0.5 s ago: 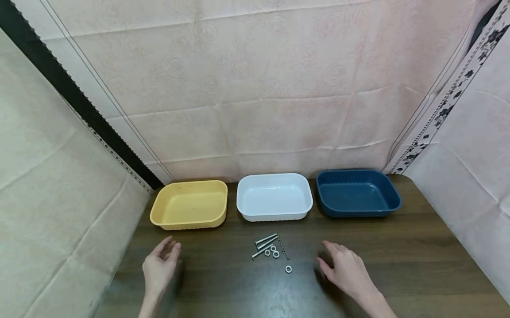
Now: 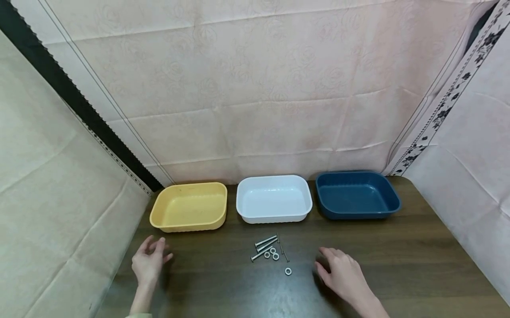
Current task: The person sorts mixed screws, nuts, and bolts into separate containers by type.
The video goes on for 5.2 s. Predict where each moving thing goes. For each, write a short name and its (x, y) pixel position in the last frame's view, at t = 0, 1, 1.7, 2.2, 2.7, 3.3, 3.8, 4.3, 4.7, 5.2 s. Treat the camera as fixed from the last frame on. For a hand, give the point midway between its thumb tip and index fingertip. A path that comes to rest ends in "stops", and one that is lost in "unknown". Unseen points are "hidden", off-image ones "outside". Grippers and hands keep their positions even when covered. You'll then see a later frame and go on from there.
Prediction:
small dark screw: (287, 259) (287, 259) (287, 259) (287, 259) (287, 259) (286, 257) (286, 256) (285, 253) (270, 238) (242, 219)
left hand: (156, 236) (142, 220) (148, 219) stops
right hand: (315, 257) (314, 259) (308, 259) (300, 256) (290, 254) (284, 254) (285, 257) (287, 251) (270, 238) (243, 219)

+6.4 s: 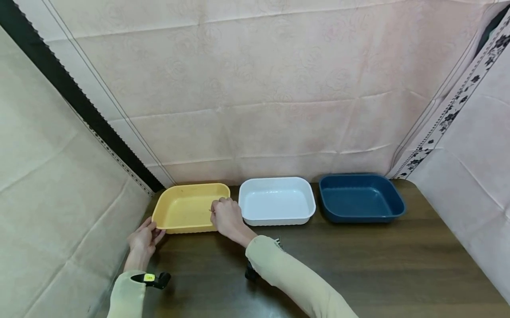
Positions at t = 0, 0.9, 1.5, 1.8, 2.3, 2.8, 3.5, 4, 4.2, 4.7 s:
small dark screw: (211, 211) hidden hidden (210, 224) hidden hidden hidden hidden hidden hidden
right hand: (212, 212) (209, 214) (217, 210) (228, 213) (260, 221) (278, 232) (284, 243) (283, 249) stops

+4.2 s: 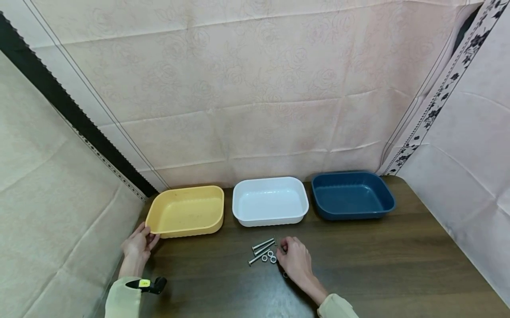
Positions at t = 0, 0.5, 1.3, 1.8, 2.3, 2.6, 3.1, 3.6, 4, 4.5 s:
small dark screw: hidden hidden (278, 250) (277, 246) (267, 237) (256, 229) (236, 222) (218, 220) (212, 217) (206, 214)
right hand: (278, 248) (277, 248) (281, 252) (278, 247) (268, 239) (257, 232) (238, 225) (219, 221) (212, 219) (206, 214)

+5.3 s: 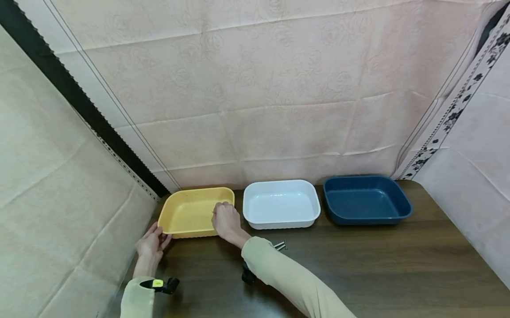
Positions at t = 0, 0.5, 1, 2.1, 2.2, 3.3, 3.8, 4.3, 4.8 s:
small dark screw: (213, 215) (215, 219) (218, 225) stops
right hand: (213, 213) (213, 211) (223, 210) (253, 220) (255, 221) (286, 240) (285, 246) (284, 246) (288, 246)

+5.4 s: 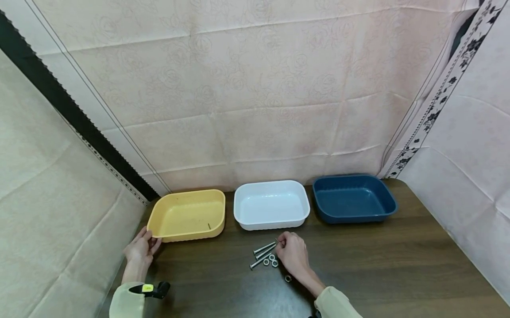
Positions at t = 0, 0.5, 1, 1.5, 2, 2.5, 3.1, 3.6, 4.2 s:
small dark screw: (277, 243) (261, 233) (239, 228) (227, 223) (215, 219) (209, 219) (207, 219) (206, 219) hidden
right hand: (278, 244) (263, 238) (240, 231) (228, 226) (216, 222) (210, 222) (208, 221) (207, 220) (230, 202)

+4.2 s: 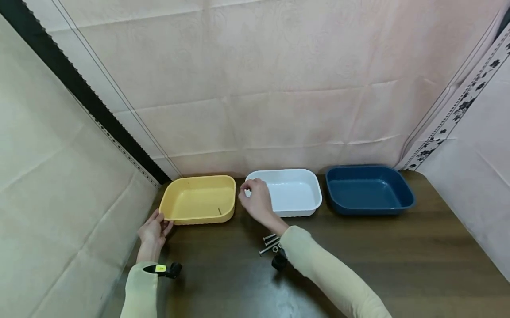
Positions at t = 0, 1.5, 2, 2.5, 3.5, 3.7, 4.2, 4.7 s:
left hand: (159, 211) (147, 221) (199, 215) (223, 213) (243, 205) stops
right hand: (240, 192) (308, 215) (317, 223) (316, 232) (304, 253) (300, 259) (295, 265) (292, 268)

